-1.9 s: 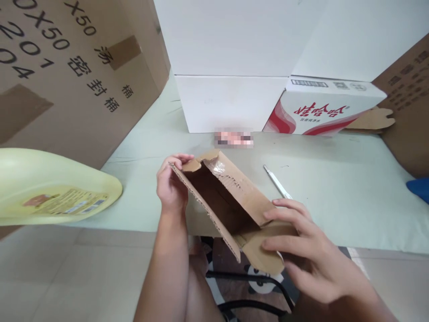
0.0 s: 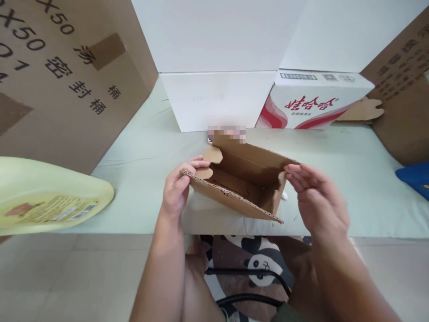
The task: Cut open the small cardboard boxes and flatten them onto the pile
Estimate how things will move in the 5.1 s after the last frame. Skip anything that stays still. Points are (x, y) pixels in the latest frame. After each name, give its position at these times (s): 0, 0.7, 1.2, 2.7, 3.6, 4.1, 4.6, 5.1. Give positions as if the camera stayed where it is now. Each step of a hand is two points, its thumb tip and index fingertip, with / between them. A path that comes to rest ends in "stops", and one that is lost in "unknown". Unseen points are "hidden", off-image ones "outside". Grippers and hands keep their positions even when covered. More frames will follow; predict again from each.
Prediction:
small brown cardboard box: (240, 177) (240, 187) (241, 161) (213, 157) (207, 148) (248, 157) (232, 153) (240, 156)
white utility knife: (284, 195) (284, 195) (284, 195) (263, 179) (274, 173) (267, 191) stops
left hand: (189, 175)/(194, 182) (200, 168)/(205, 164) (196, 171)/(203, 172) (192, 166)/(198, 163) (192, 159)/(206, 156) (229, 183)/(218, 155) (195, 164)/(187, 156) (214, 178)/(212, 173)
right hand: (305, 189)/(296, 166) (286, 194)/(275, 176) (277, 209)/(279, 168) (279, 186)/(273, 198) (282, 181)/(277, 185) (274, 190)/(263, 172) (258, 187)/(256, 169) (265, 191)/(274, 163)

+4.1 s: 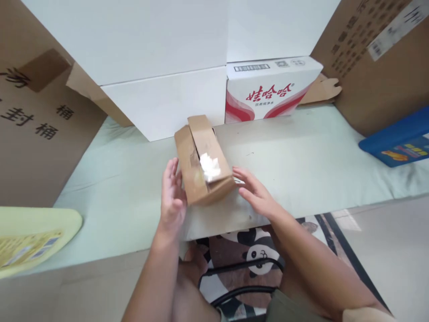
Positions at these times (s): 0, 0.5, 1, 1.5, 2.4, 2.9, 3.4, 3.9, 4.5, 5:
small brown cardboard box: (203, 161) (196, 157) (204, 159) (213, 157) (195, 200) (199, 171) (262, 127) (320, 88) stops
left hand: (182, 193)/(177, 163) (158, 175)/(151, 168) (183, 185)/(184, 180) (194, 185)/(183, 180) unknown
right hand: (238, 188)/(229, 170) (227, 186)/(227, 167) (233, 189)/(240, 159) (245, 174)/(263, 153) (256, 186)/(253, 185) (253, 180)/(249, 183) unknown

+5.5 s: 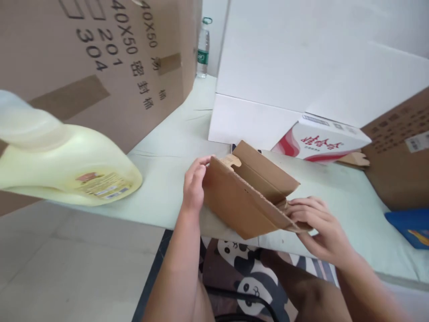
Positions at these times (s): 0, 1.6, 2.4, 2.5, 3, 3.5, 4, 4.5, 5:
small brown cardboard box: (248, 192) (289, 187) (257, 160) (254, 160) (257, 166) (254, 165) (257, 164) (261, 165) (262, 160)
white utility knife: hidden hidden (285, 199) (295, 194) (297, 200) (292, 201) (292, 203) (296, 204) (314, 194)
right hand: (297, 221)/(290, 223) (330, 229)/(336, 198) (288, 205)/(284, 208) (297, 202)/(289, 209) (299, 208)/(286, 215) (294, 210)/(277, 199) (292, 212)/(275, 203) (291, 214)/(276, 201) (309, 203)/(297, 201)

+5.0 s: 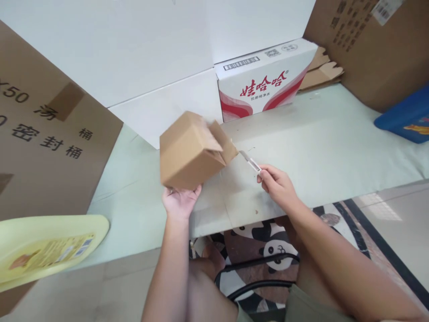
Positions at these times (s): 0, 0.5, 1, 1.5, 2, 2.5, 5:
small brown cardboard box: (194, 152) (193, 151) (193, 151) (193, 151) (193, 151) (198, 165) (217, 168)
white utility knife: (252, 163) (262, 163) (255, 171) stops
left hand: (172, 179)/(179, 176) (151, 188)/(160, 181) (147, 192)/(163, 202) (223, 202)/(236, 186) (177, 181)/(173, 177) (192, 190)/(180, 177) (191, 185)/(186, 178)
right hand: (259, 171)/(252, 172) (265, 172)/(260, 162) (251, 182)/(245, 181) (232, 202)/(235, 207) (243, 183)/(245, 184) (237, 189)/(240, 194) (248, 181)/(238, 175)

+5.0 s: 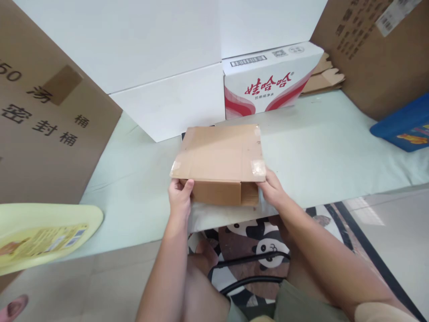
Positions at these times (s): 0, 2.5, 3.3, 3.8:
small brown cardboard box: (218, 164) (205, 178) (251, 143) (386, 57)
left hand: (192, 179)/(186, 172) (162, 173)/(175, 170) (182, 169)/(179, 169) (184, 167)/(184, 171)
right hand: (249, 178)/(239, 172) (269, 160)/(256, 161) (286, 163)/(287, 166) (374, 100)/(373, 107)

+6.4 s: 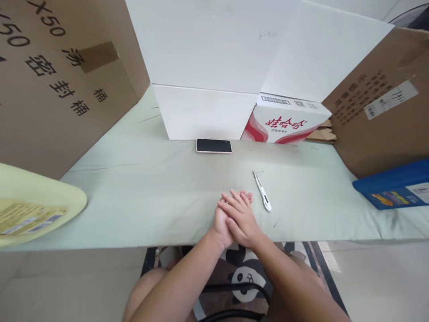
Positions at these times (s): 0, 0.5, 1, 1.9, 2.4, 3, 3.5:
small brown cardboard box: hidden hidden (141, 80) (141, 80) (139, 93) (210, 202) (225, 209)
left hand: (230, 193)/(243, 191) (205, 184)/(222, 177) (206, 186)/(221, 184) (131, 190)/(127, 188) (109, 189)/(108, 190) (127, 185)/(152, 176) (199, 181)/(196, 168)
right hand: (227, 218)/(217, 204) (214, 223)/(207, 203) (214, 228)/(209, 205) (161, 170)/(154, 169) (130, 105)/(132, 108) (244, 211)/(246, 208) (263, 231)/(247, 219)

